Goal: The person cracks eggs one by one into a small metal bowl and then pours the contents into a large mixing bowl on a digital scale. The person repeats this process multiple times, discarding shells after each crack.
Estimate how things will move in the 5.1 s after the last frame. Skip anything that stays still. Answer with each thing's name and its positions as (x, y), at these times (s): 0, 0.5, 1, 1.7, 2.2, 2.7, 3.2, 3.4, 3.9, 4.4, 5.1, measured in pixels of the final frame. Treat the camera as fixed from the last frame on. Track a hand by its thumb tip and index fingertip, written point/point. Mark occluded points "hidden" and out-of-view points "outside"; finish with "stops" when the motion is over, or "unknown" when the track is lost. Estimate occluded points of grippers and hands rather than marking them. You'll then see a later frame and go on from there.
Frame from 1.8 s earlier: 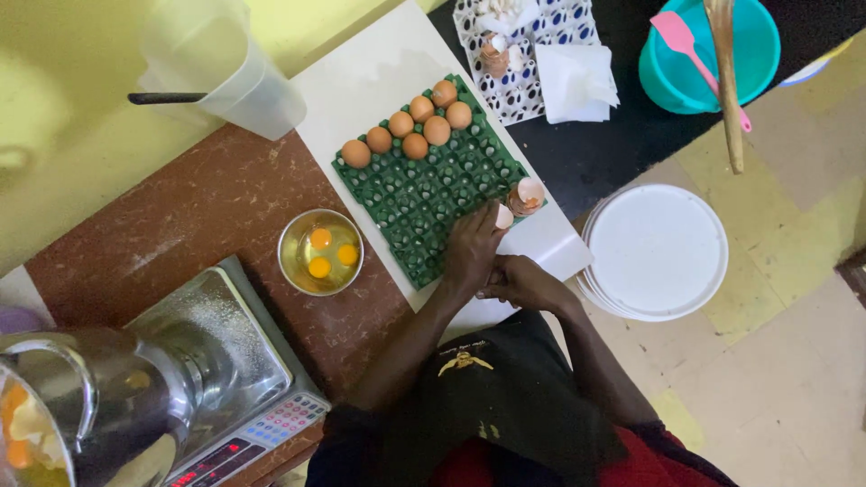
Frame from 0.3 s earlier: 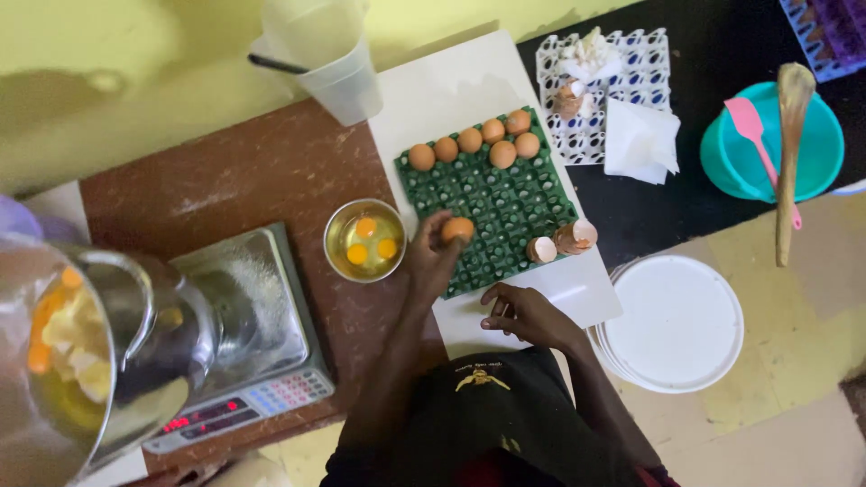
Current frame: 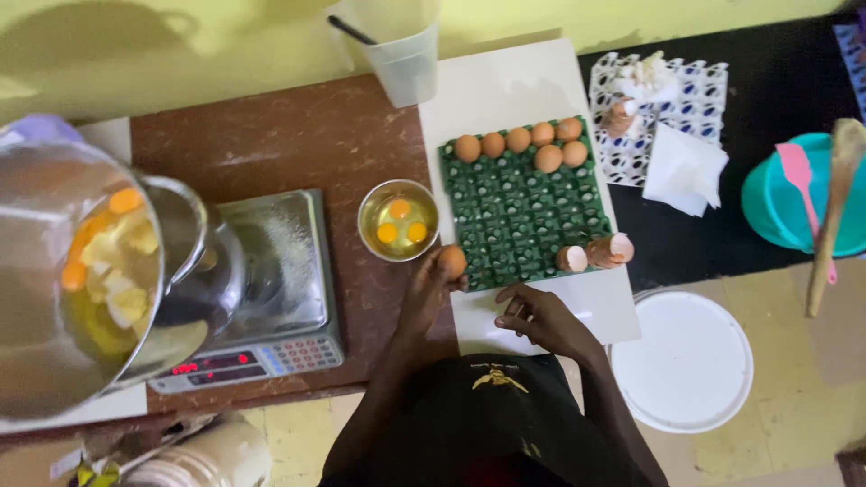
brown egg: (451, 260) (419, 283) (429, 284) (394, 220) (392, 220) (391, 215) (396, 217) (411, 212) (414, 211) (413, 230) (574, 259)
left hand: (446, 265)/(451, 247) (424, 292)/(415, 268) (436, 292)/(425, 268) (400, 233)/(388, 205) (394, 235)/(389, 199) (393, 235)/(387, 196) (379, 243)/(386, 207) (365, 238)/(368, 203) (369, 238)/(349, 209) (421, 235)/(401, 215) (585, 272)/(579, 243)
right hand: (500, 324)/(498, 302) (489, 324)/(487, 303) (486, 319)/(487, 298) (400, 222)/(394, 193) (395, 231)/(385, 207) (394, 223)/(379, 198) (407, 225)/(389, 202) (411, 224)/(402, 200) (407, 225)/(408, 196) (416, 244)/(422, 213) (520, 330)/(529, 305)

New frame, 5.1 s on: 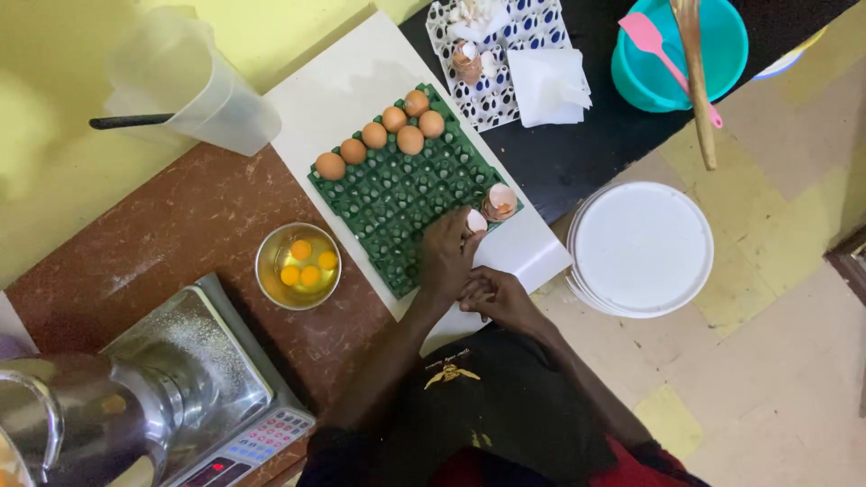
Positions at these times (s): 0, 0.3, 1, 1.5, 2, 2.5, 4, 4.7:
speckled light brown egg: (410, 139) (410, 139) (413, 142) (392, 172) (358, 325) (353, 313) (252, 282) (254, 278)
left hand: (486, 231)/(470, 207) (477, 222)/(455, 184) (418, 155)/(411, 122) (393, 170)/(373, 157) (377, 326)/(347, 315) (365, 317)/(342, 302) (271, 295)/(237, 266) (266, 299)/(249, 263)
right hand: (461, 309)/(461, 281) (459, 300)/(457, 271) (448, 295)/(445, 271) (449, 290)/(446, 269) (424, 304)/(415, 285) (427, 297)/(416, 281) (259, 294)/(231, 270) (252, 294)/(224, 274)

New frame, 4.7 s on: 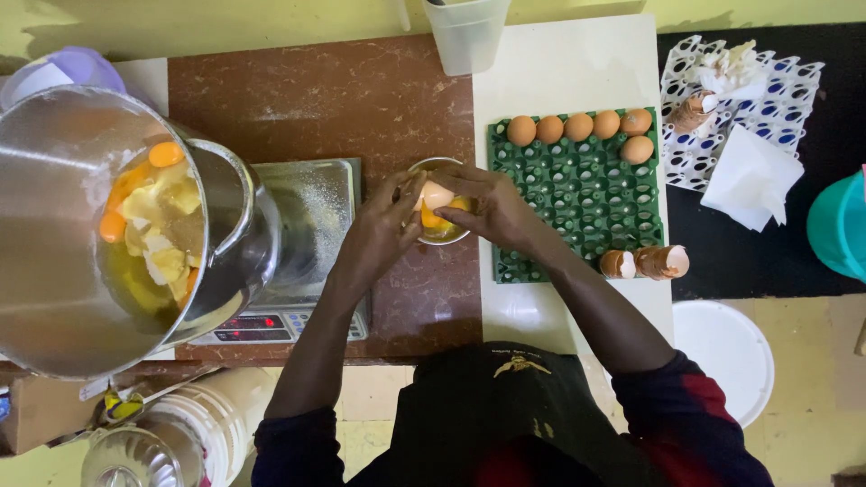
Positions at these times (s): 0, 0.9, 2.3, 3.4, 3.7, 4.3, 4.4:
speckled light brown egg: (434, 195) (432, 200) (439, 210) (433, 223) (433, 225) (399, 229) (404, 229)
left hand: (419, 216)/(430, 177) (434, 223)/(418, 171) (438, 223)/(424, 186) (441, 243)/(421, 203) (440, 249)/(412, 202) (376, 230)/(392, 202) (378, 232)/(398, 201)
right hand: (433, 210)/(423, 178) (441, 214)/(435, 178) (447, 224)/(454, 186) (440, 235)/(453, 203) (441, 237)/(447, 219) (447, 253)/(451, 226) (440, 262)/(440, 237)

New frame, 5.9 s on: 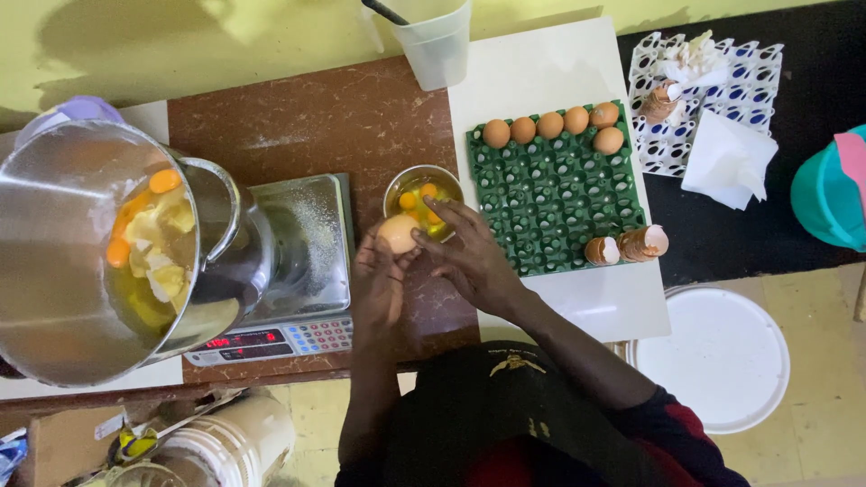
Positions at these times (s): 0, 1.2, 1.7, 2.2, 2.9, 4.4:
speckled light brown egg: (399, 234) (422, 258) (431, 260) (361, 251) (387, 249) (758, 218)
left hand: (380, 238)/(389, 220) (439, 292)/(405, 239) (447, 292)/(414, 230) (375, 279)/(336, 233) (360, 257)/(381, 228) (624, 265)/(583, 202)
right hand: (429, 272)/(413, 237) (443, 275)/(443, 254) (451, 273)/(452, 254) (493, 253)/(502, 230) (502, 262)/(504, 237) (713, 236)/(764, 206)

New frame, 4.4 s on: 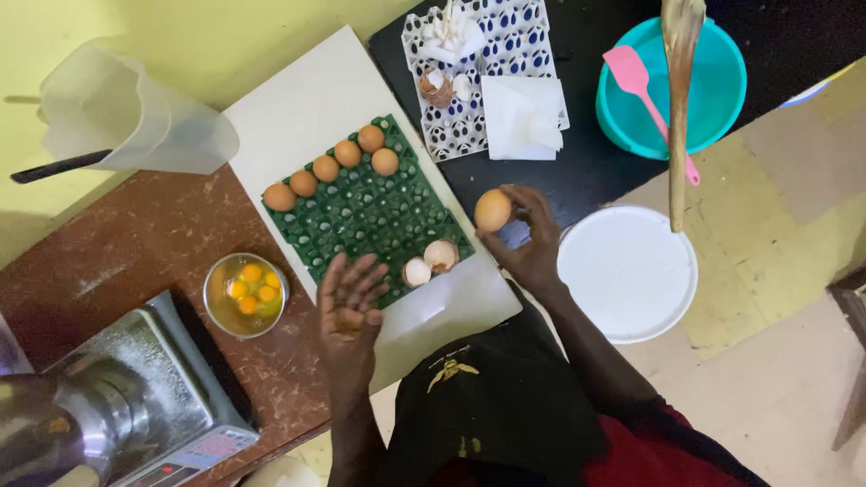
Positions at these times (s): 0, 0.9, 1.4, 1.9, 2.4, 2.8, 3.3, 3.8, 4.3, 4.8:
speckled light brown egg: (492, 210) (468, 155) (472, 129) (461, 180) stops
left hand: (382, 310)/(338, 256) (343, 325)/(309, 290) (341, 329)/(308, 293) (342, 329)/(310, 292) (335, 336)/(300, 296) (334, 339)/(299, 298) (334, 340)/(296, 300) (345, 361)/(303, 321) (319, 370)/(294, 325) (273, 287)/(254, 258)
right hand: (478, 231)/(508, 186) (462, 174)/(474, 135) (473, 147)/(468, 110) (461, 199)/(461, 156) (458, 198)/(458, 153) (459, 202)/(458, 151) (459, 207)/(463, 156) (479, 222)/(486, 197) (481, 247)/(489, 252) (442, 297)/(461, 289)

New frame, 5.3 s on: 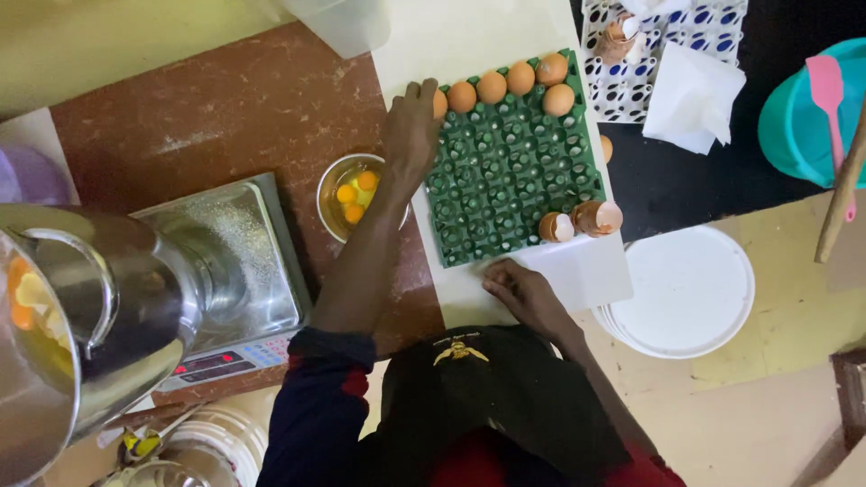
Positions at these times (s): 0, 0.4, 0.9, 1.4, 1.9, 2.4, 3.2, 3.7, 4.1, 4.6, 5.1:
brown egg: (434, 104) (409, 227) (391, 281) (392, 275) (395, 274) (384, 270) (374, 256) (375, 262) (371, 259) (363, 235) (365, 217)
left hand: (423, 116)/(434, 86) (398, 218)/(402, 219) (404, 288)/(379, 267) (406, 280)/(383, 258) (406, 279)/(388, 261) (376, 276)/(375, 253) (372, 268)/(359, 241) (377, 272)/(365, 244) (379, 273)/(358, 235) (374, 254)/(347, 210) (377, 234)/(357, 193)
right hand: (487, 284)/(489, 279) (478, 272)/(477, 253) (477, 282)/(475, 258) (474, 272)/(470, 246) (476, 272)/(470, 243) (429, 270)/(416, 242) (388, 251)/(380, 228) (385, 249)/(384, 238) (385, 250)/(379, 229) (373, 239)/(366, 203) (366, 226)/(361, 191)

